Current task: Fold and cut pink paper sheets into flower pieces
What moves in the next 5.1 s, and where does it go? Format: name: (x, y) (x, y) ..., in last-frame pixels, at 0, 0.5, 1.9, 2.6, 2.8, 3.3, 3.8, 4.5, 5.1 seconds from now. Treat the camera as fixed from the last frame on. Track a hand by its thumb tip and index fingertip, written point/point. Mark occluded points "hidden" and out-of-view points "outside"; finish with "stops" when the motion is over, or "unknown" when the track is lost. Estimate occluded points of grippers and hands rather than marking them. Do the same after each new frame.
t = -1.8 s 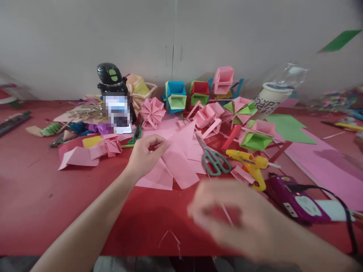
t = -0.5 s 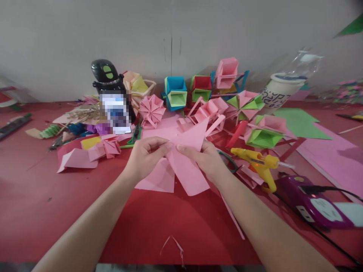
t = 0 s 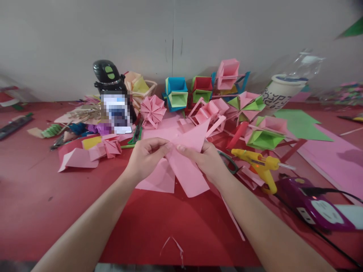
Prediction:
pointed pink paper sheet: (188, 156) (187, 157) (188, 144) (198, 136) (199, 136) (185, 132) (181, 173) (184, 181) (169, 163)
left hand: (173, 146)/(173, 149) (173, 143)/(174, 145) (185, 144)/(171, 159) (184, 150)/(181, 158) (183, 149)/(179, 161) (164, 141)/(163, 147) (162, 160)/(159, 166) (170, 157)/(168, 161) (153, 145)/(150, 149)
right hand: (178, 147)/(178, 146) (181, 144)/(183, 150) (194, 130)/(193, 135) (207, 124)/(204, 125) (211, 124)/(207, 124) (204, 126)/(204, 126) (180, 152)/(179, 153) (183, 161)/(183, 165) (193, 148)/(190, 150)

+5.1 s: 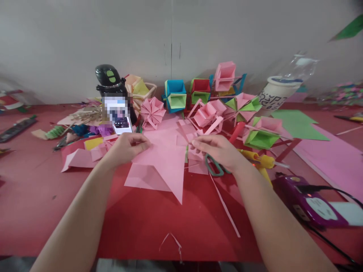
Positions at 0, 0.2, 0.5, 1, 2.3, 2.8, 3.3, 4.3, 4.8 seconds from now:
pointed pink paper sheet: (168, 162) (175, 164) (176, 171) (179, 164) (175, 141) (173, 147) stops
left hand: (153, 144)/(150, 148) (160, 148)/(159, 152) (168, 154)/(170, 156) (156, 153)/(157, 155) (154, 152)/(165, 134) (165, 157)/(166, 158) (170, 159)/(165, 157) (171, 159)/(166, 157) (170, 157)/(167, 158)
right hand: (191, 147)/(189, 149) (181, 152)/(181, 156) (177, 157)/(177, 162) (184, 149)/(183, 155) (187, 145)/(187, 146) (181, 156)/(181, 147) (185, 165)/(189, 136) (187, 166)/(187, 142) (187, 149)/(189, 135)

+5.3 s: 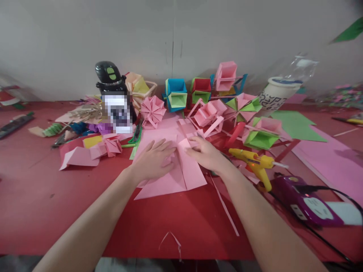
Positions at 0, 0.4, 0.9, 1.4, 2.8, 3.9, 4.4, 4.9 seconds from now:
pointed pink paper sheet: (172, 175) (172, 175) (173, 174) (173, 173) (169, 169) (163, 164) stops
small rectangular pink paper piece: hidden hidden hidden hidden (186, 161) (184, 152) (185, 157) (191, 149)
left hand: (172, 163)/(177, 149) (171, 159)/(180, 146) (172, 159)/(179, 147) (172, 156)/(178, 144) (171, 155)/(175, 142) (167, 152)/(170, 141) stops
right hand: (186, 150)/(185, 140) (189, 148)/(187, 139) (191, 148)/(187, 149) (190, 148)/(187, 138) (190, 149)/(187, 144) (185, 149)/(188, 146) (188, 155)/(189, 153) (195, 151)/(195, 148)

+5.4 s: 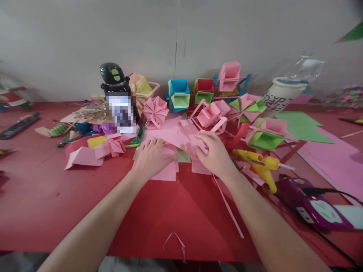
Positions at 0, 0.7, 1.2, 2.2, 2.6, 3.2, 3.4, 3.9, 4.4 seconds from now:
pointed pink paper sheet: (167, 148) (168, 167) (174, 151) (174, 145) (163, 134) (157, 130) stops
teal-handled scissors: (223, 156) (223, 156) (223, 156) (212, 151) (210, 142) (204, 158) (203, 163) (202, 164) (200, 164)
left hand: (171, 155)/(165, 145) (167, 149)/(165, 154) (169, 142)/(166, 152) (165, 138)/(161, 148) (155, 135)/(156, 137) (148, 128)/(148, 131) (145, 127)/(146, 129) (147, 127)/(147, 130) (148, 128)/(148, 130)
right hand: (196, 145)/(192, 138) (179, 149)/(179, 144) (182, 145)/(186, 156) (219, 163)/(219, 160) (213, 156)/(213, 149) (195, 171)/(203, 166) (194, 169)/(205, 172) (193, 172)/(202, 177) (193, 173)/(201, 177)

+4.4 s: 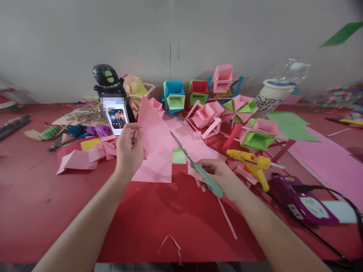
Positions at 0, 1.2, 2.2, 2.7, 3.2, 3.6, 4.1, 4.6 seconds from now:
pointed pink paper sheet: (153, 130) (158, 132) (159, 132) (161, 132) (163, 133) (164, 133) (167, 137) (167, 138)
left hand: (142, 130)/(142, 132) (148, 132)/(148, 135) (149, 133)/(149, 137) (152, 134)/(151, 138) (153, 135)/(152, 139) (153, 135)/(153, 139) (157, 137)/(157, 142) (157, 137)/(158, 142)

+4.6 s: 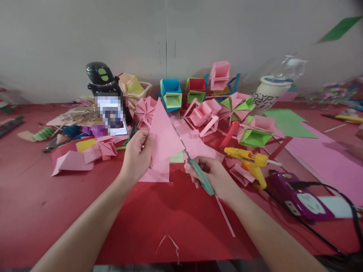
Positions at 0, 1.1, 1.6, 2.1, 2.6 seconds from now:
pointed pink paper sheet: (163, 137) (167, 140) (169, 140) (170, 141) (174, 145)
left hand: (153, 136)/(154, 141) (159, 139)/(160, 141) (161, 139)/(162, 140) (161, 139)/(163, 141) (166, 143)/(166, 143)

